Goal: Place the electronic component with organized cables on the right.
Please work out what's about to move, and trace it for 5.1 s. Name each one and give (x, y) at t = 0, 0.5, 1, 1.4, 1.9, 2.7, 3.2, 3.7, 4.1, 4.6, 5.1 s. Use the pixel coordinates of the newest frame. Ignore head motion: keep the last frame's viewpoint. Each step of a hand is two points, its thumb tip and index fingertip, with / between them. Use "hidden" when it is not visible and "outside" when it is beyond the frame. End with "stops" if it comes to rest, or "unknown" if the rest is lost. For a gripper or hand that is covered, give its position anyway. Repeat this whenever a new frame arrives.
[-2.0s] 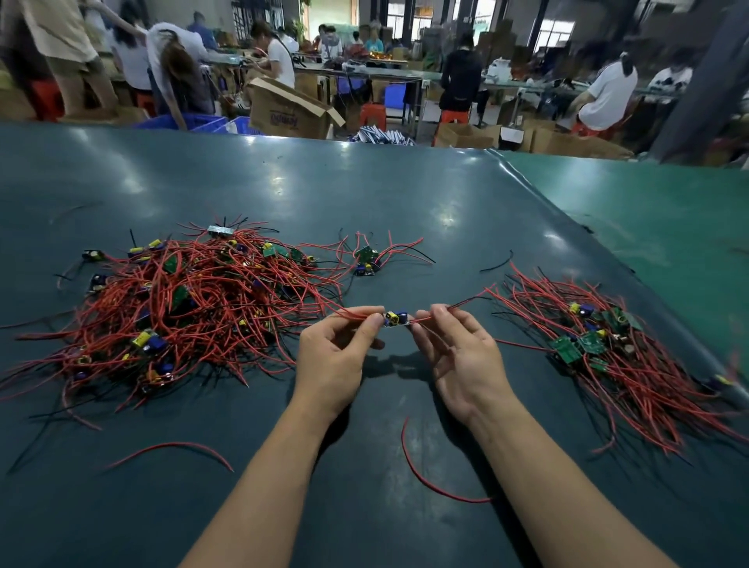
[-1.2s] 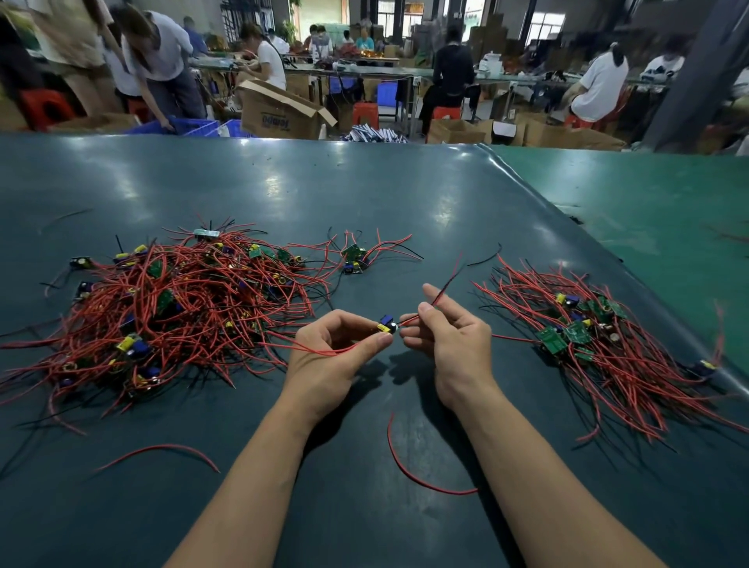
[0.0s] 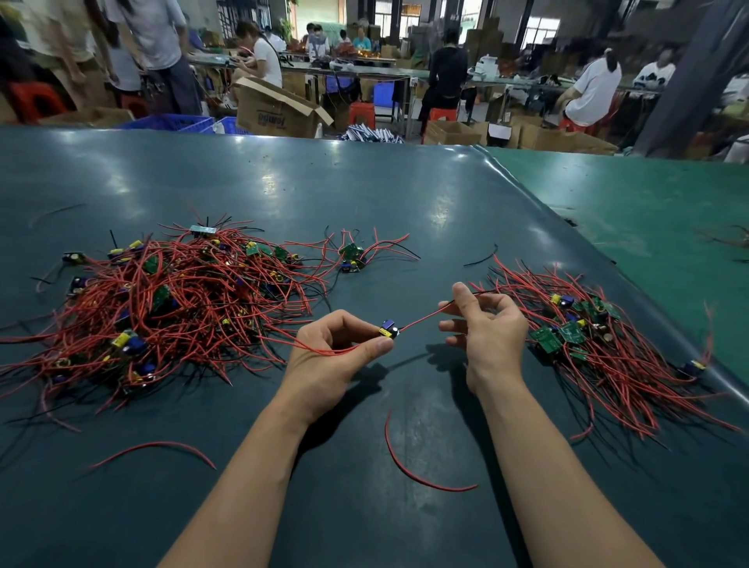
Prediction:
right hand: (459, 282)/(472, 296) (418, 301)/(412, 308) (444, 296)/(451, 307) (442, 297)/(447, 313) (441, 291)/(452, 301) (439, 293)/(450, 301) (441, 292)/(461, 300) (439, 294)/(451, 300) (440, 295)/(453, 301) (442, 293)/(458, 297) (473, 286)/(464, 289)

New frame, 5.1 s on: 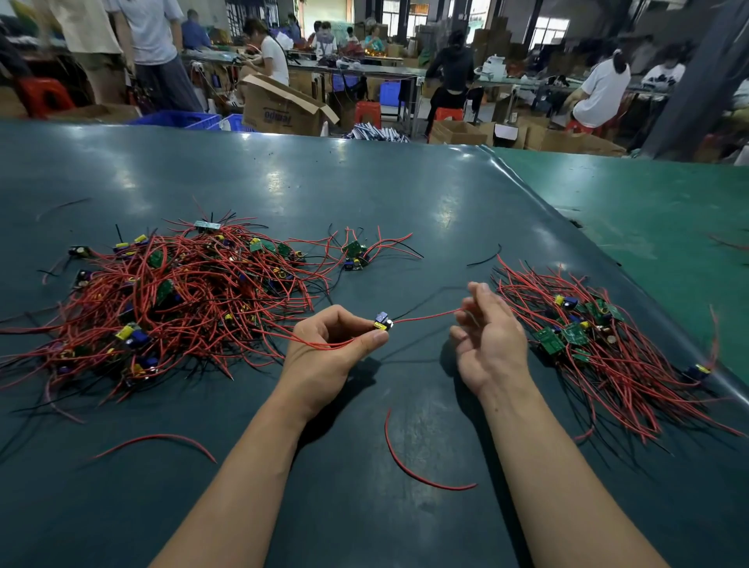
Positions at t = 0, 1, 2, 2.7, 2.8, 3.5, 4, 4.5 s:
small circuit board with red and black wires: (384, 321) (392, 324) (394, 308) (395, 317) (395, 315) (406, 325) (397, 314) (422, 300)
left hand: (387, 340)/(377, 335) (392, 340)/(378, 336) (388, 321)/(390, 298) (390, 325)/(392, 305) (389, 322)/(390, 304) (402, 327)/(402, 316) (384, 323)/(390, 295) (351, 302)/(355, 297)
right hand: (476, 285)/(467, 288) (489, 295)/(488, 299) (400, 308)/(395, 297) (420, 295)/(410, 300) (439, 287)/(429, 294) (502, 289)/(494, 280) (419, 301)/(402, 313) (430, 296)/(428, 309)

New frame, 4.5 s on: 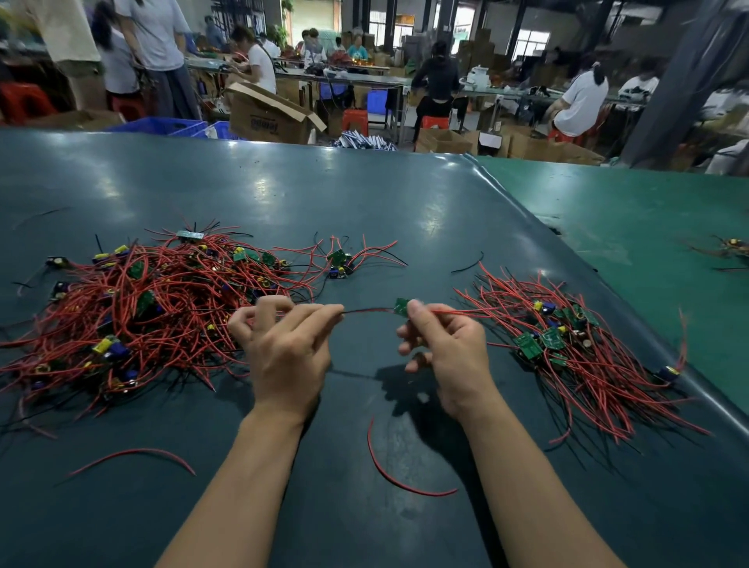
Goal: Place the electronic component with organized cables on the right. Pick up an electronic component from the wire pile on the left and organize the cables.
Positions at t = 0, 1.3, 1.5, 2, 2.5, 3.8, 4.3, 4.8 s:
small circuit board with red and black wires: (403, 308) (519, 322) stops
small circuit board with red and black wires: hidden hidden hidden hidden (238, 192) (373, 319) (383, 325) (380, 327)
left hand: (333, 311)/(337, 306) (199, 292)/(206, 280) (201, 283)/(209, 280) (228, 293)/(244, 282) (253, 182)/(253, 172) (371, 328)/(369, 313) (378, 333)/(378, 320) (378, 337)/(378, 321)
right hand: (411, 304)/(409, 317) (429, 306)/(415, 321) (425, 307)/(412, 323) (424, 309)/(411, 325) (419, 309)/(406, 324) (392, 319)/(387, 319) (428, 303)/(427, 305) (458, 303)/(456, 297)

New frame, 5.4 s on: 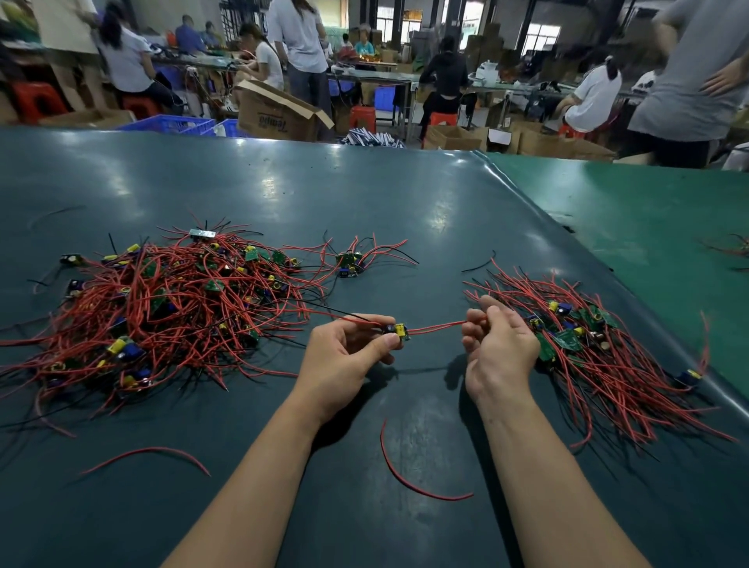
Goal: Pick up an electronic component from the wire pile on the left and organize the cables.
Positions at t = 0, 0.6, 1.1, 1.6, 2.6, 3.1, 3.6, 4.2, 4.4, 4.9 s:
small circuit board with red and black wires: (398, 331) (392, 329) (388, 322) (354, 310) (389, 335) (397, 341) (403, 348) (403, 351) (383, 327) (416, 330)
left hand: (393, 343)/(394, 325) (390, 340)/(391, 323) (383, 332)/(383, 317) (348, 298)/(345, 293) (397, 343)/(395, 312) (397, 354)/(396, 327) (402, 361)/(406, 336) (402, 363)/(405, 338) (382, 336)/(378, 307) (366, 337)/(364, 331)
right hand: (488, 313)/(482, 300) (413, 317)/(406, 321) (475, 303)/(480, 288) (431, 326)/(434, 303) (412, 313)/(404, 327) (435, 308)/(424, 313) (476, 303)/(465, 313) (495, 300)/(477, 299) (445, 293)/(424, 307) (404, 322)/(404, 354)

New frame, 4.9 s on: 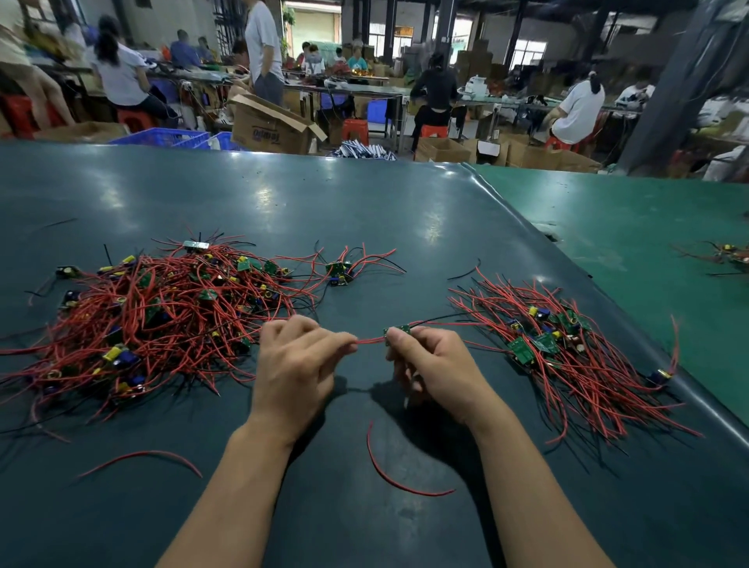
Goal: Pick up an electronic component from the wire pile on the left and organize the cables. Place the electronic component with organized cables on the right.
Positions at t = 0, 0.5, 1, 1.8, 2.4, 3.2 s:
small circuit board with red and black wires: (400, 335) (475, 344) (558, 354) stops
loose black wire: hidden hidden hidden hidden (349, 351) (342, 367)
left hand: (352, 342)/(351, 337) (285, 323)/(284, 320) (278, 312)/(274, 310) (186, 262)/(182, 261) (334, 360)/(339, 346) (258, 331)/(260, 321)
right hand: (389, 328)/(389, 359) (520, 287)/(506, 308) (452, 302)/(432, 326) (435, 309)/(419, 332) (414, 314)/(405, 340) (407, 320)/(399, 344)

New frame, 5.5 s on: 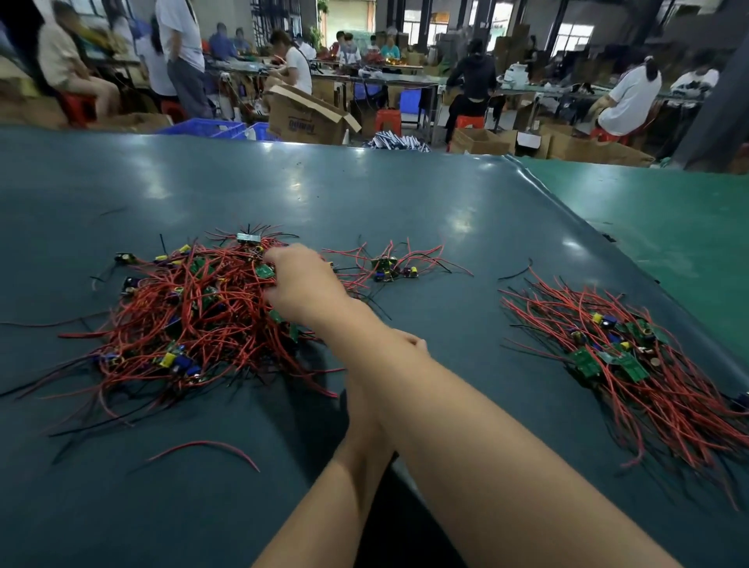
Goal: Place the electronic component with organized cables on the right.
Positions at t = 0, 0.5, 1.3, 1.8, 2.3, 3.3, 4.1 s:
small circuit board with red and black wires: hidden hidden (437, 342) (430, 337) (424, 352) (423, 331) (423, 336)
right hand: (275, 289)/(274, 283) (254, 317)/(282, 318) (440, 340)/(438, 334) (441, 338)/(431, 327) (435, 338)/(423, 326) (460, 318)/(447, 331) (497, 323)/(489, 314)

